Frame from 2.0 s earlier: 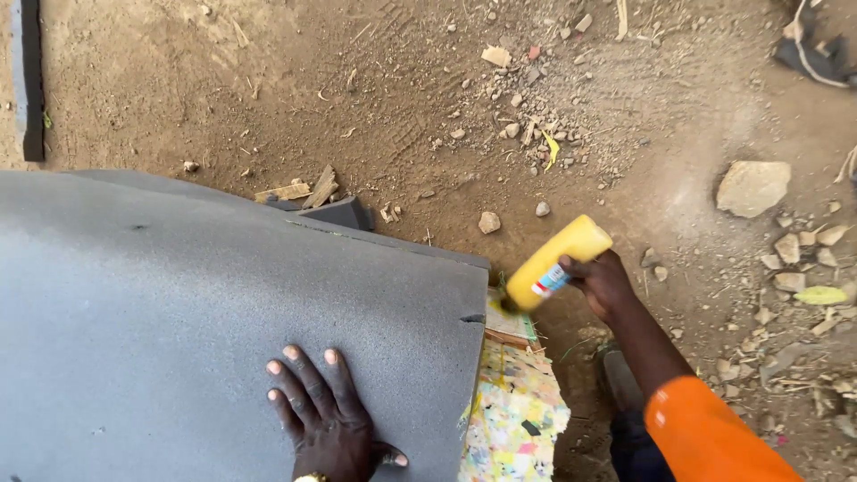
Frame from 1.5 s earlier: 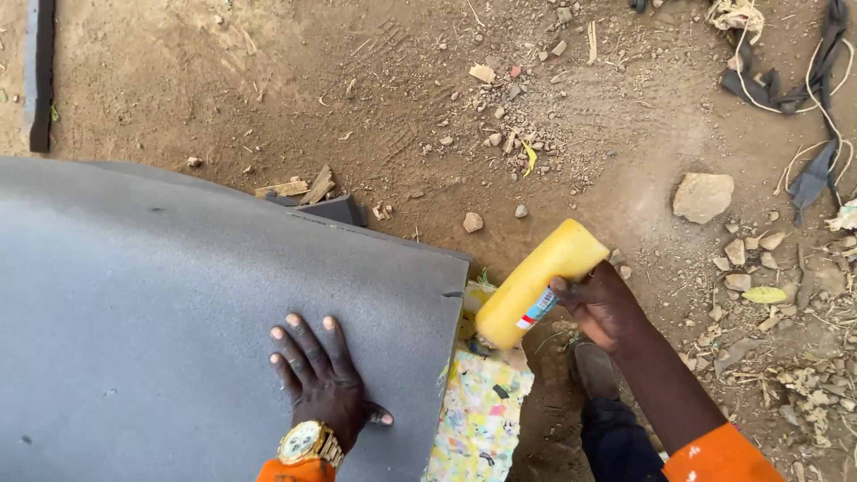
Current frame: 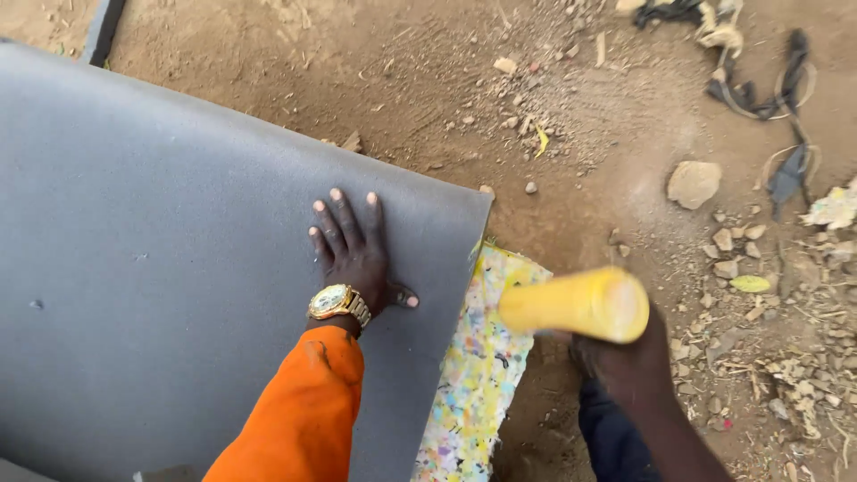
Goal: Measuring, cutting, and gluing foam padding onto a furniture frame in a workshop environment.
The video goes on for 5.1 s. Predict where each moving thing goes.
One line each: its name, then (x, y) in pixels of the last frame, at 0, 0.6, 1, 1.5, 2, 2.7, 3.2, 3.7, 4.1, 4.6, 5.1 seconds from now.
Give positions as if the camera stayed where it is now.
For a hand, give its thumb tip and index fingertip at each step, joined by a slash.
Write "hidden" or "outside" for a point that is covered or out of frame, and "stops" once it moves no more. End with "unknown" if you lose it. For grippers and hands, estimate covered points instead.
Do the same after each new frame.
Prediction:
yellow glue bottle: (576, 305) (553, 340) (538, 344) (514, 427) outside outside outside outside outside outside outside
left hand: (416, 304)/(365, 198) (413, 441)/(355, 389) (389, 447)/(357, 392) (397, 450)/(362, 390) outside/(383, 418) outside/(380, 447) outside outside outside outside outside
right hand: (563, 341)/(587, 287) (566, 356)/(579, 339) (549, 365)/(564, 351) (528, 441)/(548, 418) outside outside outside outside outside outside outside

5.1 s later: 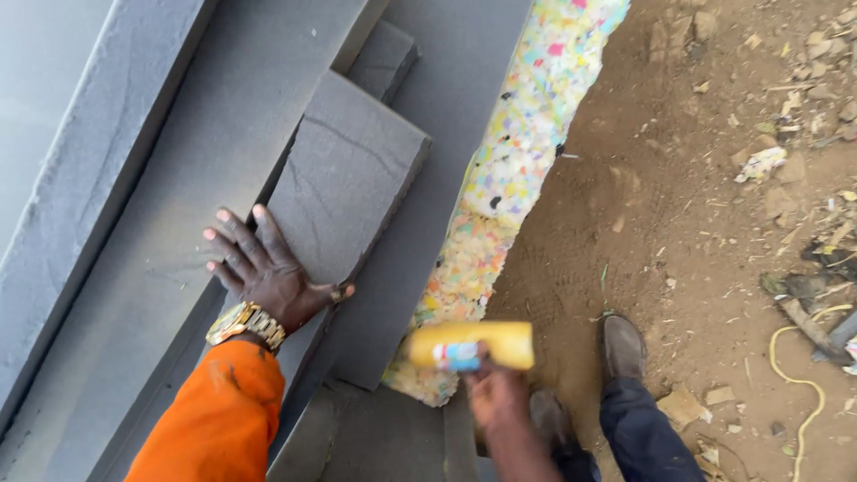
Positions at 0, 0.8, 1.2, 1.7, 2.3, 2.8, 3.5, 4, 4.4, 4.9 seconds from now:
yellow glue bottle: (470, 345) (447, 382) (426, 396) (416, 378) (481, 355) (466, 336) (577, 161) (621, 73) (575, 131) (571, 68)
left hand: (354, 287)/(256, 208) (362, 279)/(258, 205) (367, 276)/(265, 201) (370, 277)/(266, 204) (368, 280)/(268, 207) (362, 281)/(265, 205) (362, 285)/(267, 208) (369, 288)/(273, 213) (374, 283)/(270, 212) (490, 95)/outside
right hand: (479, 345)/(491, 338) (459, 381)/(473, 366) (427, 406)/(413, 374) (411, 408)/(424, 352) (478, 363)/(501, 319) (465, 325)/(501, 292) (558, 185)/(589, 145) (610, 88)/(638, 46) (596, 114)/(602, 84) (583, 55)/(599, 32)

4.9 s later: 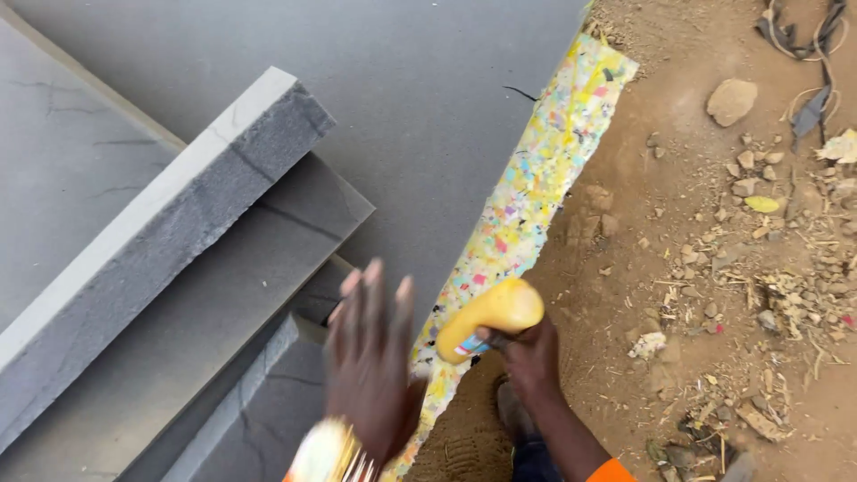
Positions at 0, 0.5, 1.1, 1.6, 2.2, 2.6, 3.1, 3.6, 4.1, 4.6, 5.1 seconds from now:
yellow glue bottle: (490, 319) (527, 258) (602, 174) (662, 108) outside outside (667, 25) (641, 59) (620, 67) (625, 44) (617, 49)
left hand: (415, 363)/(396, 285) (446, 176)/(489, 107) (465, 131)/(513, 82) (442, 172)/(485, 110) (438, 199)/(480, 121) (438, 154)/(472, 127) (430, 162)/(465, 130) (448, 136)/outside (469, 125)/outside (462, 128)/(476, 7) outside/(560, 25)
right hand: (499, 316)/(514, 291) (514, 265)/(546, 237) (594, 184)/(625, 148) (649, 104)/(673, 87) outside outside (677, 18)/(680, 20) (647, 53)/(653, 52) (628, 59)/(630, 64) (637, 42)/(636, 47) (625, 41)/(631, 54)

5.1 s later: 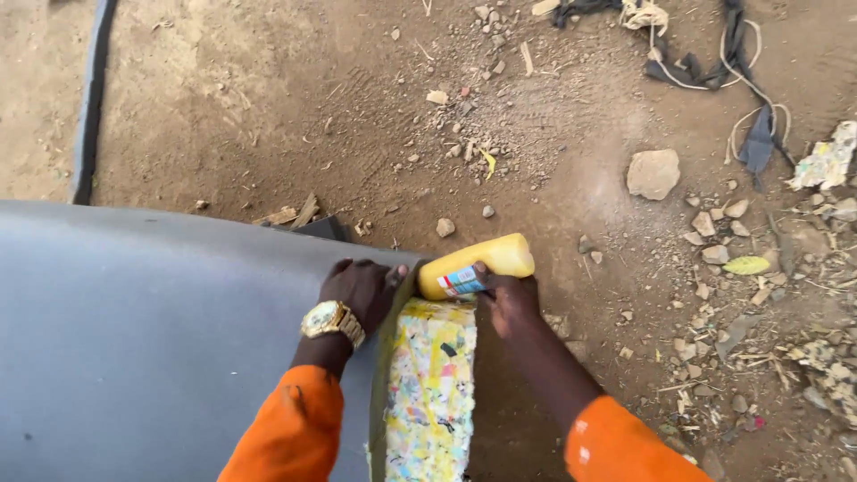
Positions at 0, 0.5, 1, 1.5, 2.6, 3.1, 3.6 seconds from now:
yellow glue bottle: (475, 266) (488, 277) (472, 413) outside outside outside outside
left hand: (407, 269)/(400, 285) (398, 267)/(399, 283) (396, 264)/(405, 263) outside outside outside outside
right hand: (477, 266)/(496, 255) (488, 281)/(504, 260) (466, 440)/(483, 410) outside/(496, 463) outside outside/(441, 469) outside

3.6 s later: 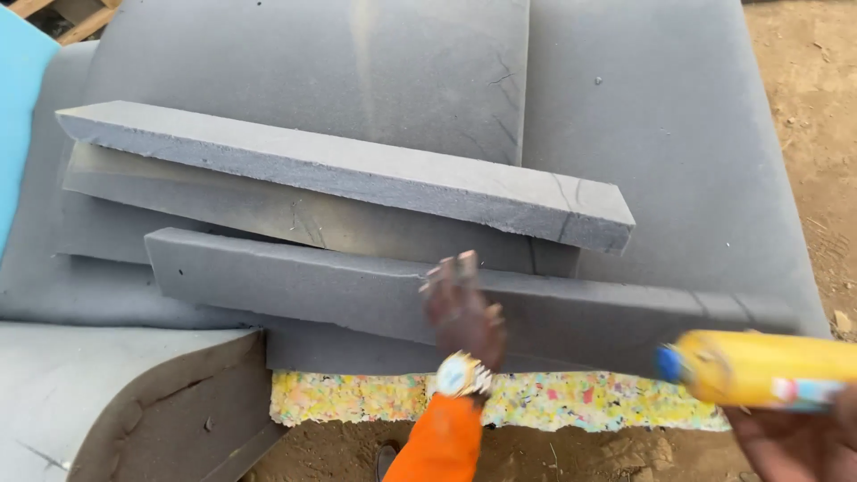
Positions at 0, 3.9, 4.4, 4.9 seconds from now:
yellow glue bottle: (763, 371) (274, 252) (337, 320) (418, 329)
long grey foam strip: (462, 307) hidden hidden (355, 392)
right hand: (844, 383)/(772, 335) (278, 284)/(286, 222) (330, 355)/(335, 296) (409, 346)/(411, 295)

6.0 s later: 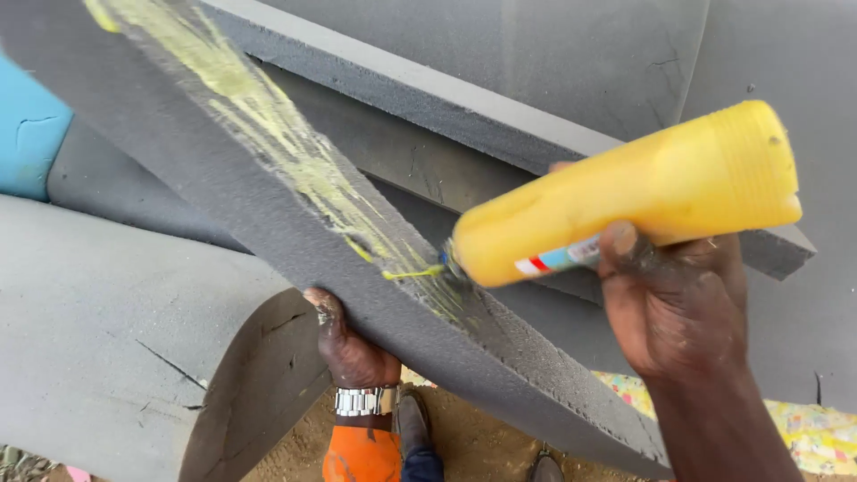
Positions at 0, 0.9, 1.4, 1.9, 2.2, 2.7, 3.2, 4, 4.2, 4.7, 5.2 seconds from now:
yellow glue bottle: (625, 197) (655, 265) (687, 290) (616, 274) (629, 284) (645, 312) (673, 345) (745, 372) (777, 397) (790, 405) (848, 434)
long grey foam strip: (348, 254) (321, 252) (292, 249) (333, 235) (329, 235) (323, 233) (335, 232) (362, 278) (362, 293) (371, 296) (397, 320)
left hand: (312, 294)/(346, 262) (262, 274)/(290, 241) (169, 251)/(156, 229) (361, 291)/(389, 276) (341, 282)/(366, 258) (328, 285)/(357, 262) (338, 290)/(358, 268) (320, 296)/(328, 268) (316, 310)/(294, 299) (323, 314)/(302, 296) (323, 320)/(317, 288)
right hand: (614, 244)/(636, 169) (631, 314)/(660, 233) (667, 323)/(691, 256) (612, 291)/(636, 246) (613, 301)/(635, 251) (627, 333)/(645, 278) (642, 370)/(662, 314) (723, 402)/(755, 343) (755, 418)/(777, 363) (781, 431)/(807, 377) (829, 451)/outside

